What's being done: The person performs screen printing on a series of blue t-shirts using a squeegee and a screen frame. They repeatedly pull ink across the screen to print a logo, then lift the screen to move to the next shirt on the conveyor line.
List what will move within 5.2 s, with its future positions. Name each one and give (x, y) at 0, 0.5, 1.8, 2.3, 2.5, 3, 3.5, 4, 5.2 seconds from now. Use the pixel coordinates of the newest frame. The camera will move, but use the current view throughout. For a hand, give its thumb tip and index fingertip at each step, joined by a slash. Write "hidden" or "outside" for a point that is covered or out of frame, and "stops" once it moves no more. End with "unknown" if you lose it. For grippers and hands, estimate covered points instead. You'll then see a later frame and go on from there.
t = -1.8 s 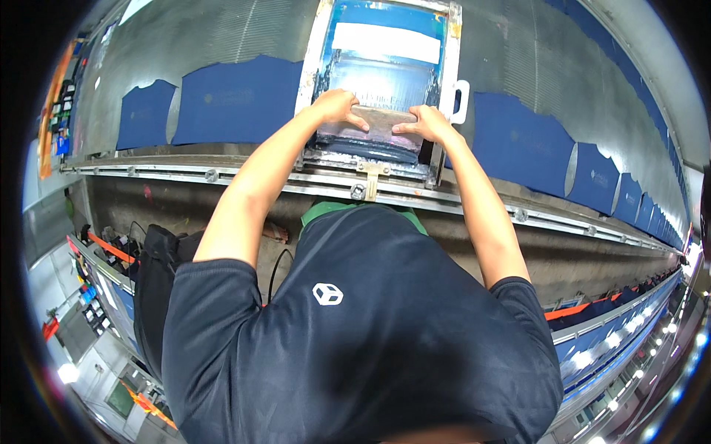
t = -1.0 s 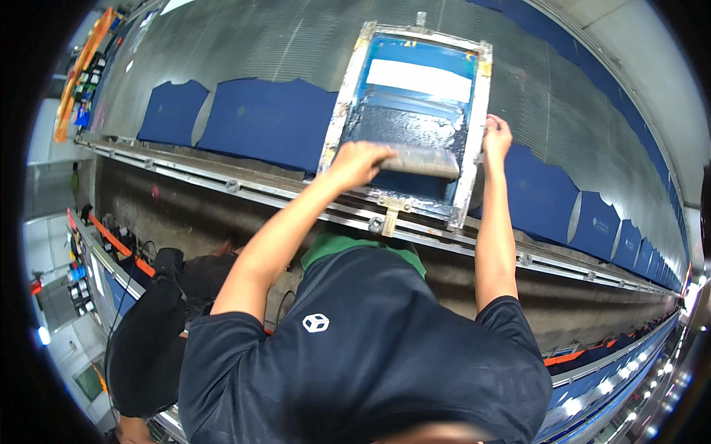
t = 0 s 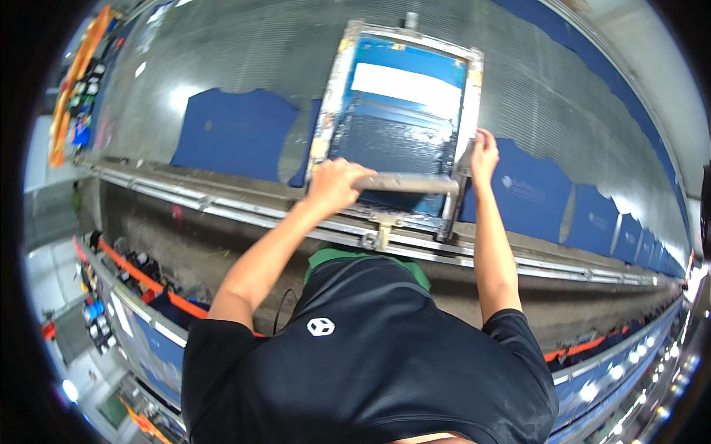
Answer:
ink-stained wooden squeegee: (400, 184) (411, 108) (398, 145) (387, 195) (386, 190) (391, 169) (405, 110) (364, 200) (245, 88)
metal screen printing frame with blue mesh: (398, 125) (399, 127) (399, 127) (399, 127) (399, 127) (399, 127) (399, 127) (379, 115) (232, 111)
left hand: (358, 186)/(373, 174) (373, 110)/(382, 97) (361, 144)/(366, 131) (345, 190)/(359, 179) (354, 188)/(358, 172) (381, 173)/(362, 148) (388, 117)/(382, 95) (334, 215)/(353, 195) (222, 94)/(231, 83)
right hand: (481, 136)/(481, 133) (442, 127)/(451, 115) (430, 162)/(441, 150) (425, 206)/(428, 193) (419, 202)/(425, 184) (410, 181)/(421, 169) (472, 122)/(479, 120) (477, 111)/(472, 109) (263, 95)/(275, 82)

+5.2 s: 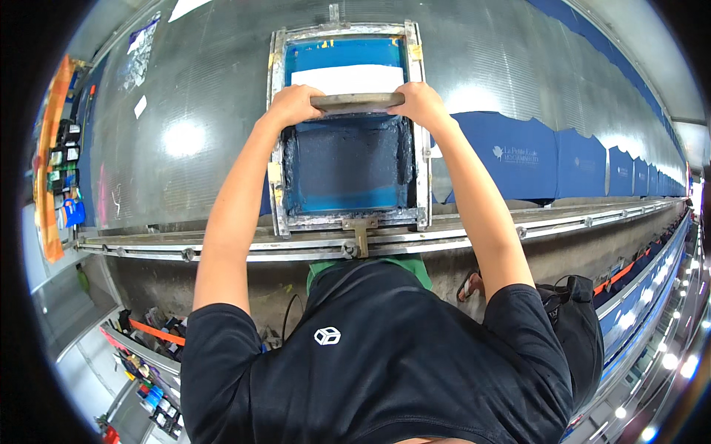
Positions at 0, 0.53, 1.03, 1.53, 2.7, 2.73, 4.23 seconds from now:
ink-stained wooden squeegee: (354, 104) (355, 224) (356, 154) (359, 117) (361, 108) (359, 104) (421, 207)
left hand: (319, 115)/(325, 100) (311, 234)/(328, 215) (317, 161)/(325, 147) (320, 131)/(322, 115) (340, 123)/(327, 103) (339, 122)/(328, 102) (418, 219)/(415, 227)
right hand: (390, 112)/(396, 96) (407, 227)/(395, 211) (393, 157)/(399, 145) (392, 128)/(401, 114) (434, 110)/(437, 105) (433, 108)/(435, 104) (441, 334)/(448, 331)

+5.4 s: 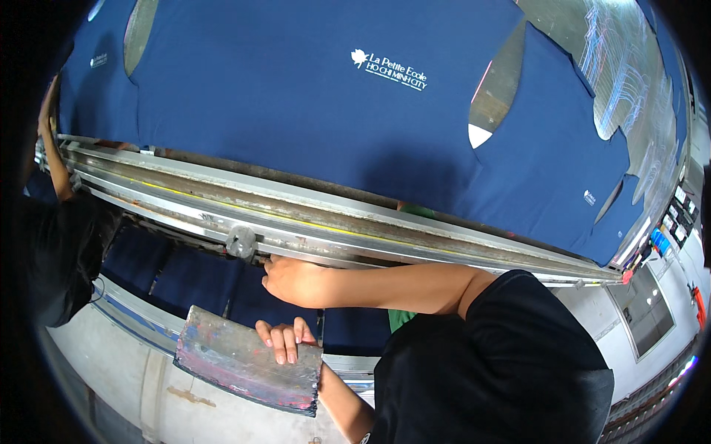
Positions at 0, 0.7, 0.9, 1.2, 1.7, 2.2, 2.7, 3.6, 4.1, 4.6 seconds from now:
ink-stained wooden squeegee: (249, 361) (249, 349) (251, 350) (256, 351) (261, 352) (263, 350) (260, 347) (361, 433) (442, 426) (435, 440)
left hand: (257, 340)/(268, 344) (265, 331)/(276, 332) (265, 332)/(277, 332) (268, 333)/(282, 333) (270, 336)/(285, 334) (272, 333)/(288, 332) (273, 330)/(286, 330) (360, 431)/(360, 426) (434, 424)/(432, 421) (436, 440)/(427, 437)

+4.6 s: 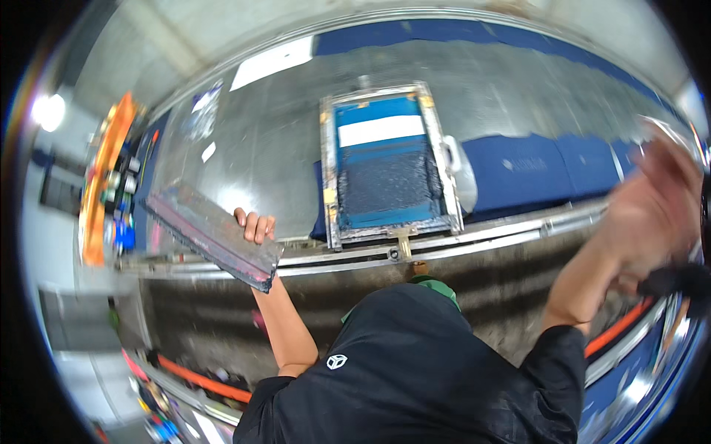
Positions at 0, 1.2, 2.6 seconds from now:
ink-stained wooden squeegee: (213, 234) (202, 360) (138, 362)
metal screen printing frame with blue mesh: (386, 164) (278, 148) (89, 312)
left hand: (211, 233)/(234, 229) (209, 354)/(212, 353) (138, 369)/(138, 354)
right hand: (682, 165)/(671, 125) (318, 86)/(338, 77) (73, 267)/(73, 263)

